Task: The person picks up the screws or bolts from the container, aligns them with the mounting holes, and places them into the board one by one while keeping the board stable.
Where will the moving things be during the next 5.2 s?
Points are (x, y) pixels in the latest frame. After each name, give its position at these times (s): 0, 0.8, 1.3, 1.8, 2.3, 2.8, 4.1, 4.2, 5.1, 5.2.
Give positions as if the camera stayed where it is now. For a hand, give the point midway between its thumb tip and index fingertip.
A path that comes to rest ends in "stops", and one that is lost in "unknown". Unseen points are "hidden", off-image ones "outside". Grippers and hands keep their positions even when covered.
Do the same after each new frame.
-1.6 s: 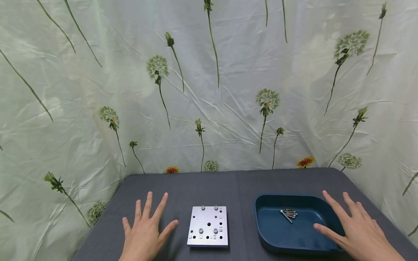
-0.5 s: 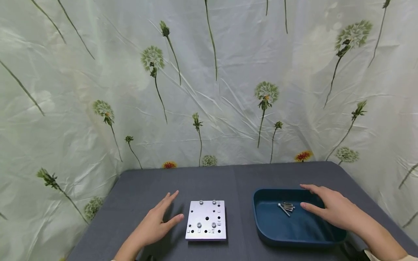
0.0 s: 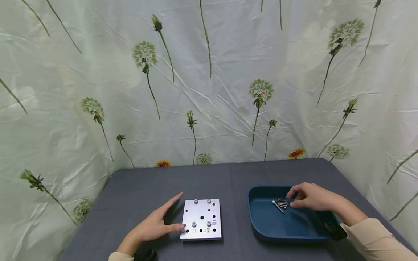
silver screw: hidden hidden hidden hidden hidden (288, 200) (267, 179) (266, 179) (249, 176) (247, 176)
left hand: (181, 210) (182, 218) stops
right hand: (289, 204) (285, 210) (286, 211) (286, 211) (289, 209) (293, 203) (268, 180) (265, 179) (248, 175) (246, 175)

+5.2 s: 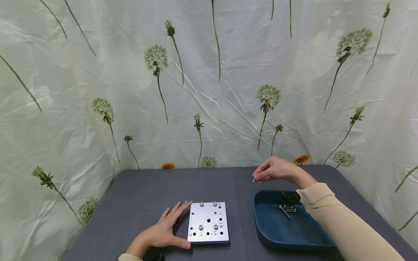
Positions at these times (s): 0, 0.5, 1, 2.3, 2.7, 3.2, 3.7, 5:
silver screw: (254, 180) (244, 182) (239, 184) (220, 203) stops
right hand: (253, 179) (243, 181) (237, 183) (218, 202) stops

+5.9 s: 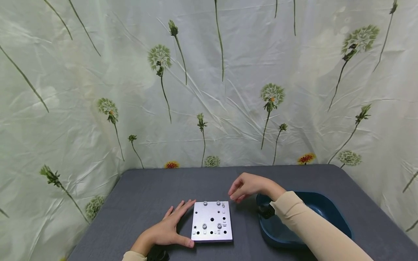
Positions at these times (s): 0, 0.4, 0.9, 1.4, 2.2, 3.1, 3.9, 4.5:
right hand: (228, 199) (233, 196) (240, 192) (252, 188) (275, 189) (293, 200) (299, 212) (298, 214)

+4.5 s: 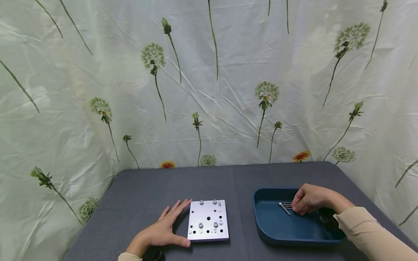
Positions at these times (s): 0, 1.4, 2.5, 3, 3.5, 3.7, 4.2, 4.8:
silver screw: (289, 208) (293, 212) (295, 210) (295, 201) (291, 194) (287, 193) (280, 193) (265, 190)
right hand: (293, 211) (299, 216) (301, 216) (301, 203) (291, 195) (288, 194) (283, 192) (263, 188)

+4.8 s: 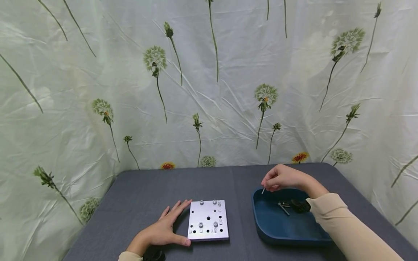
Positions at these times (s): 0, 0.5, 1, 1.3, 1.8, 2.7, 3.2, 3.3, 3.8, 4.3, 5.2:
silver screw: (264, 190) (250, 192) (239, 195) (233, 197) (225, 200) (219, 205) (216, 207) stops
right hand: (263, 187) (249, 190) (237, 192) (231, 194) (221, 197) (216, 202) (212, 203) stops

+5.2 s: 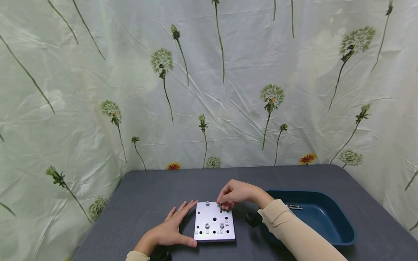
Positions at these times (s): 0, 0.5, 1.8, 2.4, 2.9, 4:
right hand: (216, 204) (216, 204) (216, 206) (217, 206) (219, 205) (243, 196)

